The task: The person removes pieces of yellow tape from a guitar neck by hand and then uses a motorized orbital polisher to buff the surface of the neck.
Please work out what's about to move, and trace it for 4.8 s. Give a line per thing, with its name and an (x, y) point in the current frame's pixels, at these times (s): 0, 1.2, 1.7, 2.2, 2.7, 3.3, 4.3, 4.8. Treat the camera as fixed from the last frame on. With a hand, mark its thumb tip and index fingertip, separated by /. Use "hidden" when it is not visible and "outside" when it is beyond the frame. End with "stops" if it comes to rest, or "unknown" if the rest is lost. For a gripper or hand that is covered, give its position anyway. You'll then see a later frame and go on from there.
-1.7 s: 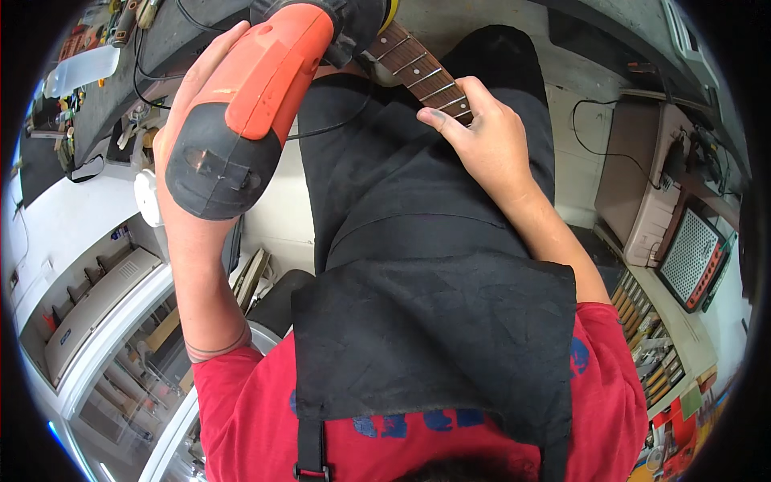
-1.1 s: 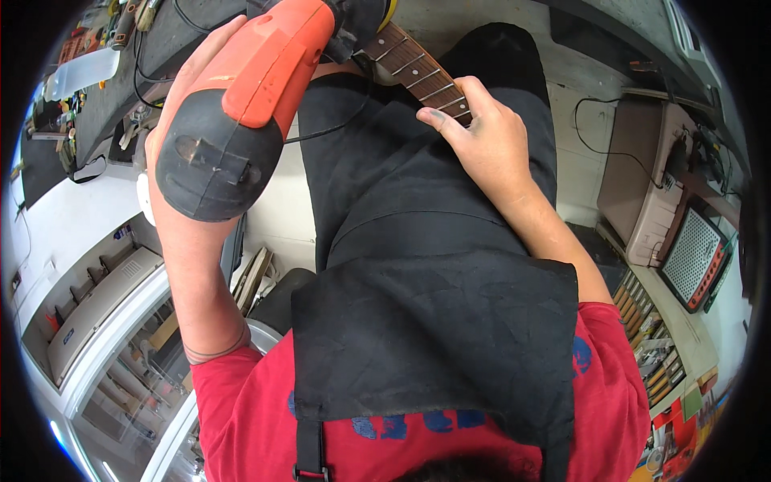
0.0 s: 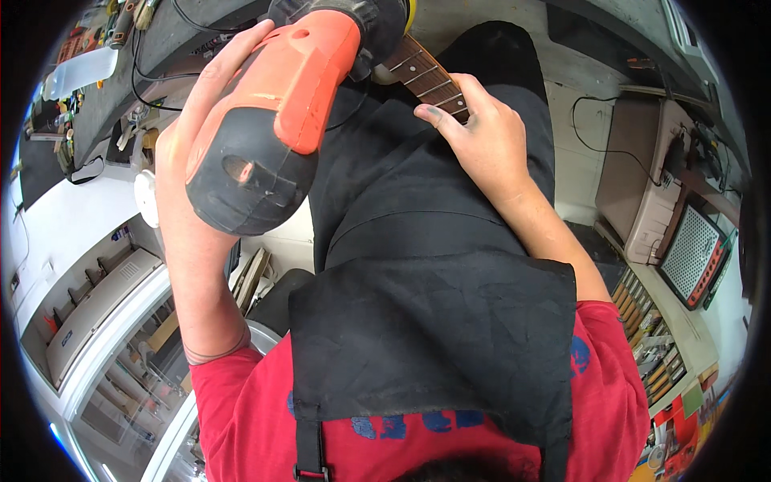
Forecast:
orange and black orbital polisher: (294, 82) (286, 82) (282, 98) (279, 105) (273, 104) (272, 107) (261, 64) (301, 70)
wooden guitar neck: (420, 72) (418, 70) (419, 70) (421, 71) (419, 68) (419, 66) (408, 57) (426, 43)
left hand: (282, 117)/(280, 47) (284, 121)/(272, 39) (276, 131)/(263, 64) (278, 136)/(263, 76) (280, 139)/(261, 87) (270, 141)/(253, 83) (268, 112)/(246, 44) (282, 86)/(275, 20)
right hand: (420, 111)/(443, 86) (418, 110)/(444, 88) (418, 110)/(441, 90) (419, 111)/(440, 96) (419, 110)/(441, 96) (419, 110)/(437, 99) (417, 94)/(427, 92) (418, 70)/(429, 63)

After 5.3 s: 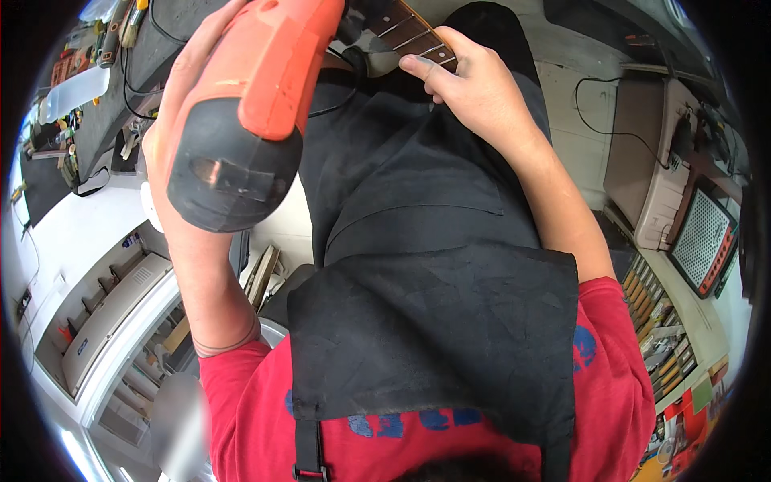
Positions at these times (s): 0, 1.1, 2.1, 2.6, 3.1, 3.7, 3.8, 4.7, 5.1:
orange and black orbital polisher: (271, 58) (269, 64) (273, 93) (279, 97) (292, 98) (297, 98) (295, 99) (301, 91) (313, 84)
wooden guitar neck: (407, 34) (410, 32) (415, 34) (418, 33) (421, 43) (422, 48) (422, 47) (419, 53) (424, 56)
left hand: (260, 87)/(253, 22) (268, 101)/(256, 31) (274, 120)/(238, 57) (277, 123)/(241, 65) (288, 130)/(258, 77) (288, 132)/(254, 76) (291, 131)/(252, 80) (295, 120)/(251, 56) (303, 116)/(261, 43)
right hand: (404, 63)/(417, 48) (405, 62)/(416, 49) (407, 63)/(415, 58) (408, 61)/(418, 63) (422, 66)/(423, 76) (426, 66)/(421, 79) (426, 66)/(421, 79) (415, 80)/(418, 77) (415, 81)/(421, 76)

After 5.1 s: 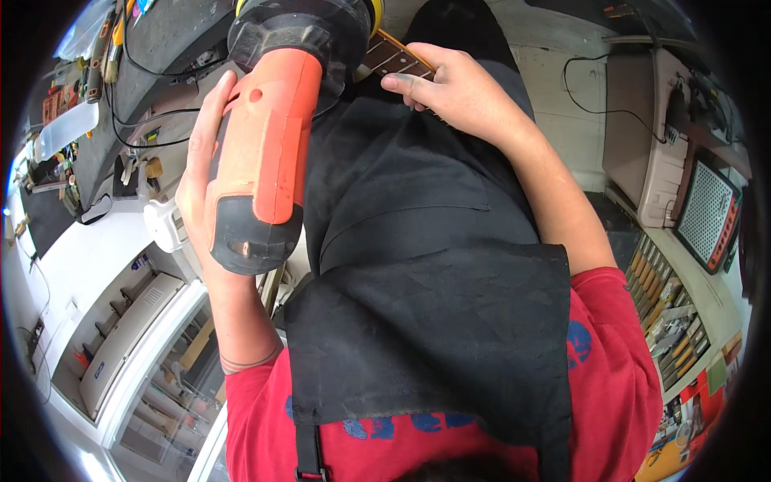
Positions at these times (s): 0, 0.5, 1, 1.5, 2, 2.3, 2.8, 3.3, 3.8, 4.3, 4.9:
orange and black orbital polisher: (276, 106) (256, 104) (263, 107) (276, 116) (284, 129) (283, 129) (280, 132) (281, 127) stops
left hand: (273, 137)/(220, 76) (266, 140)/(211, 77) (262, 143)/(219, 76) (272, 149)/(240, 95) (273, 155)/(230, 108) (276, 157)/(234, 113) (281, 158)/(234, 115) (278, 155)/(230, 105) (277, 150)/(224, 99) stops
right hand: (385, 84)/(393, 78) (385, 84)/(395, 74) (385, 84)/(397, 77) (388, 84)/(392, 80) (408, 89)/(405, 90) (409, 87)/(405, 91) (405, 90)/(403, 95) (399, 94)/(400, 94) (396, 99)/(406, 91) stops

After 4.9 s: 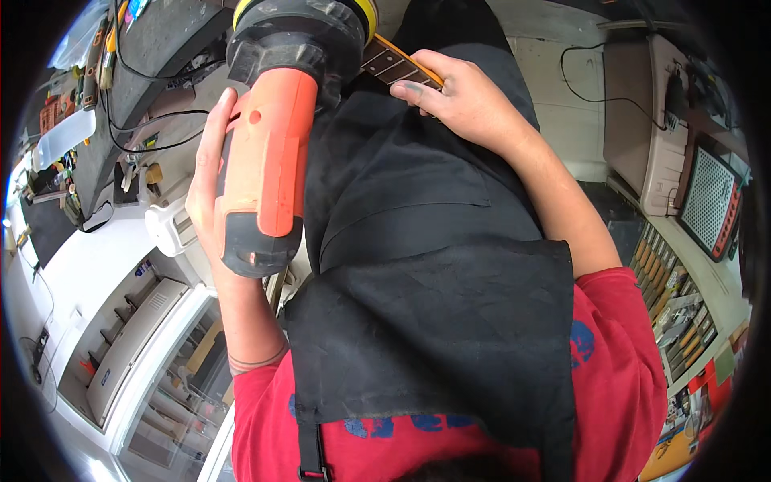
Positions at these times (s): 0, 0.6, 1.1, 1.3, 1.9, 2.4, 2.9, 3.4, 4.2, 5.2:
orange and black orbital polisher: (277, 119) (273, 131) (232, 139) (249, 133) (263, 135) (255, 133) (259, 133) (262, 129) (267, 123) (261, 126)
wooden guitar neck: (385, 61) (379, 56) (363, 48) (370, 46) (372, 51) (369, 51) (370, 52) (374, 58) (381, 66) (379, 66)
left hand: (271, 146)/(218, 94) (272, 156)/(226, 113) (237, 165)/(185, 137) (238, 160)/(197, 127) (266, 162)/(218, 121) (265, 160)/(213, 119) (265, 159)/(213, 117) (269, 155)/(215, 107) (272, 150)/(217, 99) (270, 154)/(213, 100)
right hand: (393, 90)/(403, 81) (395, 87)/(396, 85) (418, 122)/(421, 105) (410, 108)/(409, 95) (399, 99)/(402, 95) (396, 94)/(402, 95) (394, 95)/(402, 96) (394, 96)/(402, 95) (392, 100)/(402, 87) (390, 99)/(411, 79)

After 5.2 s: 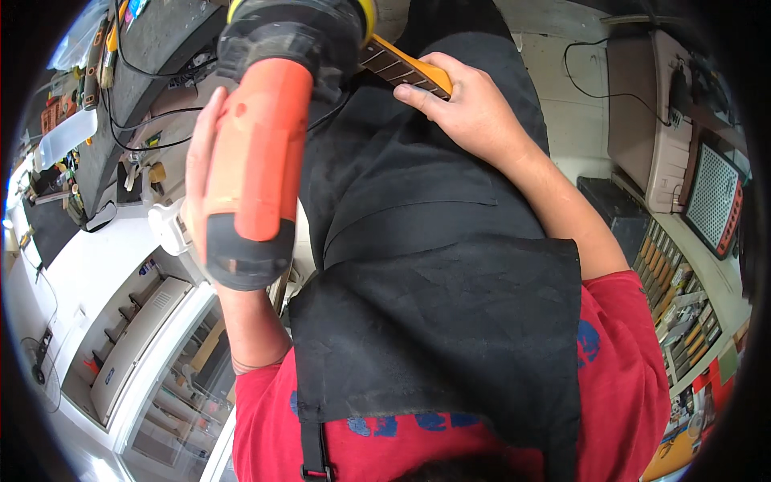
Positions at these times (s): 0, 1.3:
left hand: (273, 148)/(215, 93) (272, 158)/(222, 113)

